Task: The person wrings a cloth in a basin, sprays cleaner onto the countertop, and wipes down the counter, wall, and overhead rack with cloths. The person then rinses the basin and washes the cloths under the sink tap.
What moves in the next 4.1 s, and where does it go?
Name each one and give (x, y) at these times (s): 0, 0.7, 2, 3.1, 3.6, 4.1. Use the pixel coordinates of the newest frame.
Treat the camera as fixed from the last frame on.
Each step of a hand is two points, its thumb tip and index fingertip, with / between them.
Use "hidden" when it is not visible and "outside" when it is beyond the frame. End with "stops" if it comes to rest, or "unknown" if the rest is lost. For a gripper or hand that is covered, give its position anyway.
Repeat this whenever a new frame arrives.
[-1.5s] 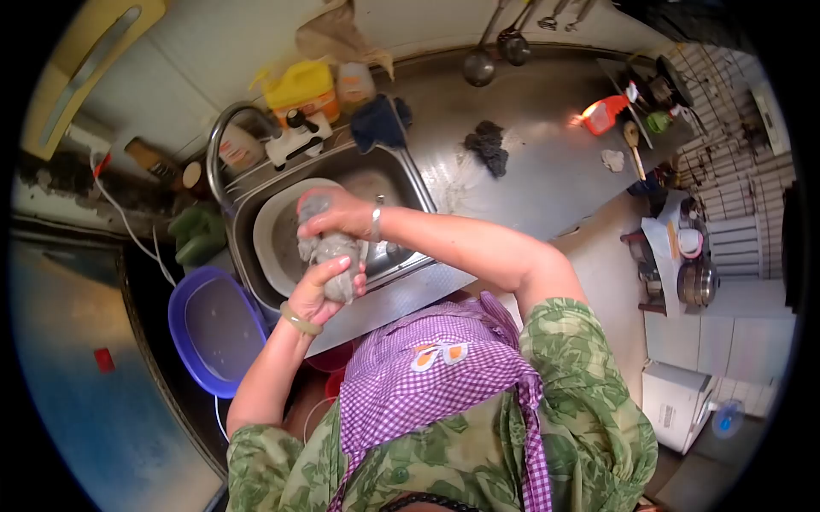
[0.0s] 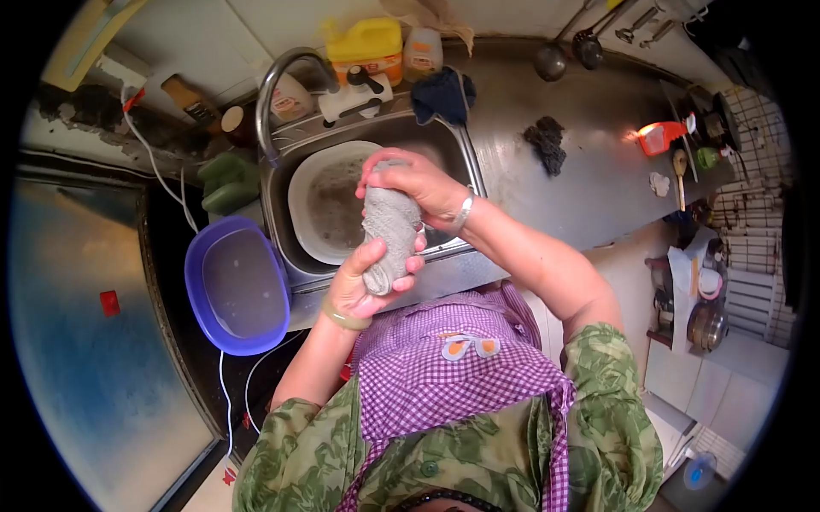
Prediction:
large grey-beige cloth: (389, 228) (389, 223) (451, 275) (552, 194) (618, 191) (620, 204)
dark grey scouring rag: (546, 143) (546, 143) (523, 155) hidden (433, 175) (433, 175)
left hand: (375, 239)/(412, 220) (411, 226)/(410, 227) (465, 270)/(458, 274) (524, 194)/(514, 181) (612, 213)/(595, 188) (612, 198)/(605, 174)
right hand: (369, 177)/(362, 175) (354, 188)/(365, 200) (532, 172)/(526, 167) (607, 179)/(599, 174) (648, 170)/(625, 154) (648, 152)/(637, 152)

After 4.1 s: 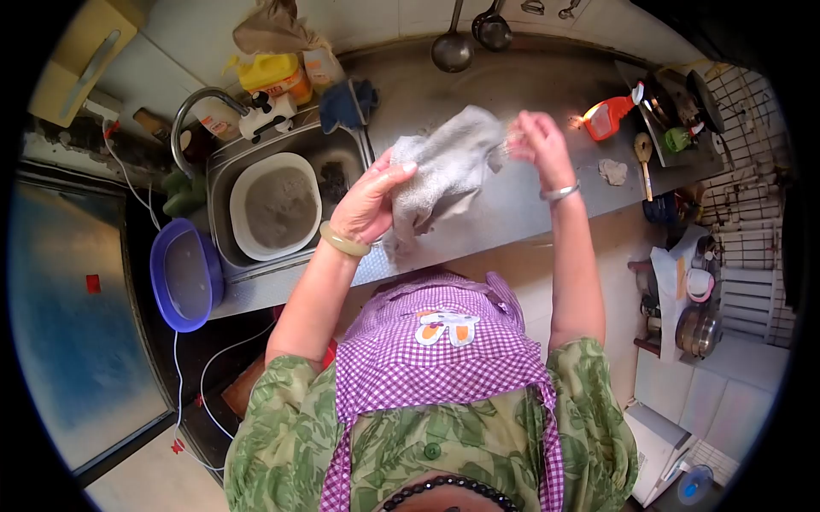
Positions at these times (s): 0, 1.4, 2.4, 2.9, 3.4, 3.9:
large grey-beige cloth: (442, 173) (446, 188) (462, 84) (394, 91) (417, 182) (429, 153)
blue cloth: (347, 105) (347, 105) (349, 106) (317, 146) (315, 144) (324, 149)
left hand: (412, 166)/(422, 144) (365, 158)/(359, 148) (343, 100)/(324, 101) (307, 135)/(293, 136) (305, 135)/(291, 135) (314, 140)/(303, 138)
right hand: (520, 115)/(515, 120) (481, 153)/(499, 129) (437, 67)/(442, 57) (367, 102)/(363, 88) (403, 223)/(393, 200) (423, 164)/(420, 132)

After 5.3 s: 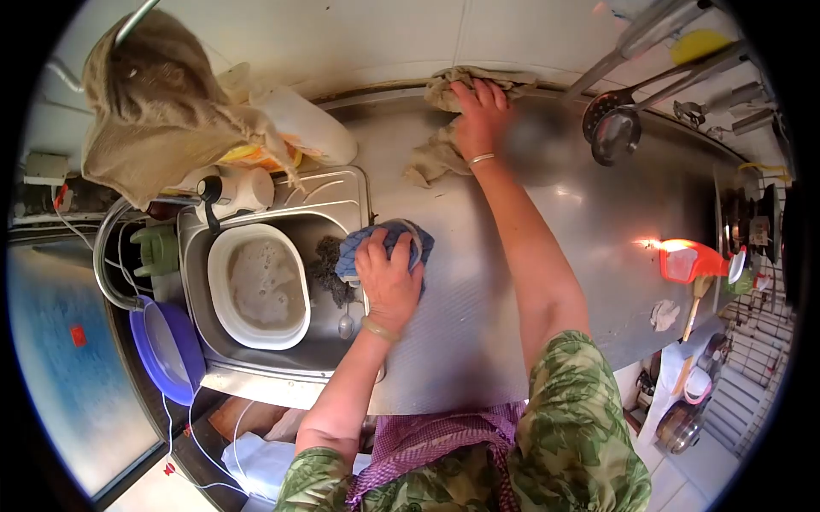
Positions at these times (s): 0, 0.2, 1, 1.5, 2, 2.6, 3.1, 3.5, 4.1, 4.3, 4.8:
large grey-beige cloth: (459, 125) (510, 122) (645, 142) (630, 145) (467, 133) (484, 138) (480, 150) (389, 135) (584, 217) (518, 279) (544, 320)
blue cloth: (387, 252) (396, 253) (410, 251) (405, 253) (398, 252) (392, 253) (391, 252) (391, 251) (392, 254) stops
right hand: (467, 108)/(456, 83) (520, 114)/(518, 86) (649, 135)/(659, 117) (600, 146)/(606, 133) (428, 148)/(421, 131) (485, 116)/(485, 96) (472, 141)/(471, 120) (375, 131)/(370, 124) (579, 204)/(585, 187) (506, 287)/(499, 273) (581, 296)/(595, 266)

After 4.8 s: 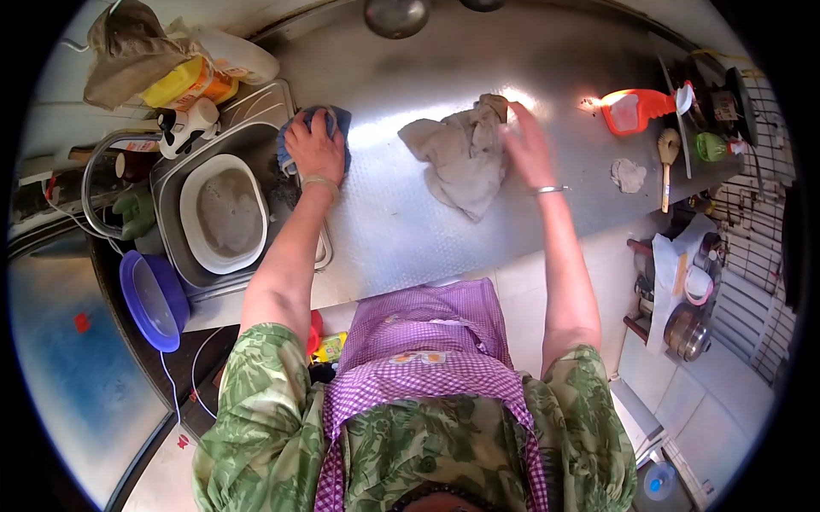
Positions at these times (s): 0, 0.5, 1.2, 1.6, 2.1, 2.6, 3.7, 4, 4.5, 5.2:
large grey-beige cloth: (461, 154) (385, 246) (558, 169) (569, 177) (569, 177) (569, 177) (568, 173) (623, 176) (582, 122) (632, 57)
blue cloth: (314, 137) (317, 114) stops
orange spray bottle: (638, 110) (638, 110) (638, 110) (648, 107) (561, 81) (410, 106) stops
left hand: (337, 132)/(324, 111) (347, 90)/(325, 71) (432, 183)/(416, 151) (453, 231)/(411, 167) (452, 232)/(407, 169) (457, 231)/(408, 169) (444, 215)/(408, 181) (442, 228)/(404, 201) (476, 252)/(426, 205) (476, 261)/(424, 205)
right hand: (500, 130)/(508, 103) (392, 255)/(378, 232) (549, 168)/(568, 149) (650, 116)/(660, 114) (570, 110)/(565, 80) (519, 160)/(533, 110) (551, 184)/(556, 154) (632, 169)/(631, 158) (573, 136)/(568, 118) (635, 45)/(649, 44)

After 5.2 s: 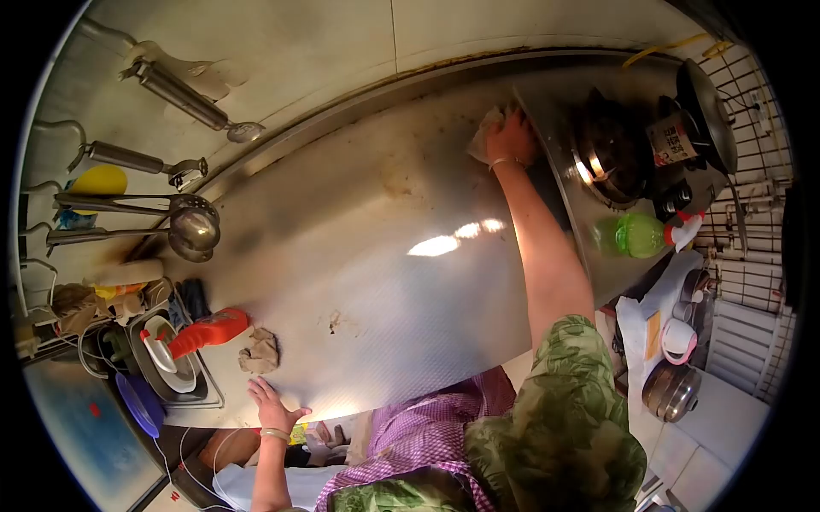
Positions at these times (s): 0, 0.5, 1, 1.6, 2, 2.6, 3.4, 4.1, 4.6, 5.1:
large grey-beige cloth: (497, 136) (456, 108) (394, 184) (307, 204) (417, 181) (496, 151) (546, 127) (495, 137) (369, 185) (467, 84)
right hand: (498, 115)/(523, 101) (428, 119)/(446, 94) (399, 189)/(393, 175) (292, 217)/(285, 201) (423, 152)/(422, 131) (477, 153)/(495, 133) (544, 142)/(560, 129) (487, 122)/(496, 107) (375, 197)/(367, 187) (459, 68)/(470, 58)

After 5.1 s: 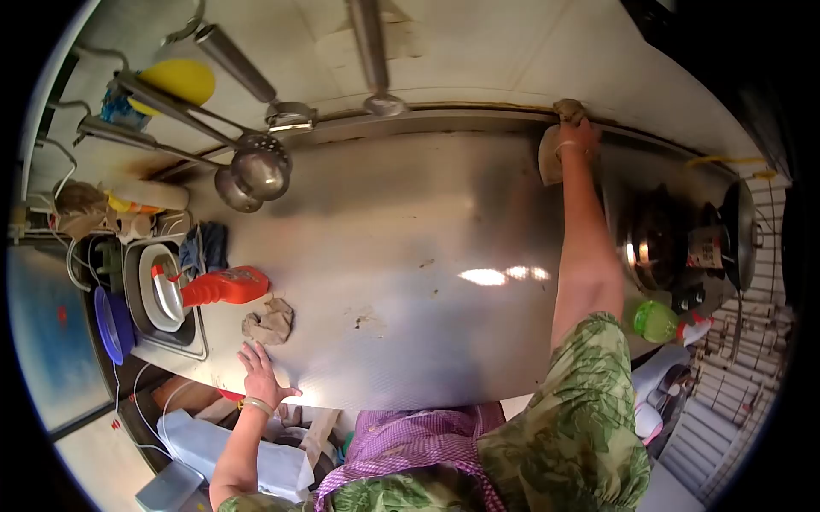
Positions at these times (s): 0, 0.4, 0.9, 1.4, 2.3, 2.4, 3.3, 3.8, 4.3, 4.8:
large grey-beige cloth: (561, 138) (393, 119) (261, 140) (272, 101) outside (315, 6) (333, 13) (252, 112) (413, 107) (352, 270)
right hand: (561, 121)/(572, 116) (389, 134)/(395, 119) (269, 147)/(269, 142) (281, 161)/(274, 150) outside (290, 36)/(270, 24) (319, 45)/(303, 33) (241, 113)/(228, 112) (414, 105)/(410, 83) (368, 280)/(356, 272)

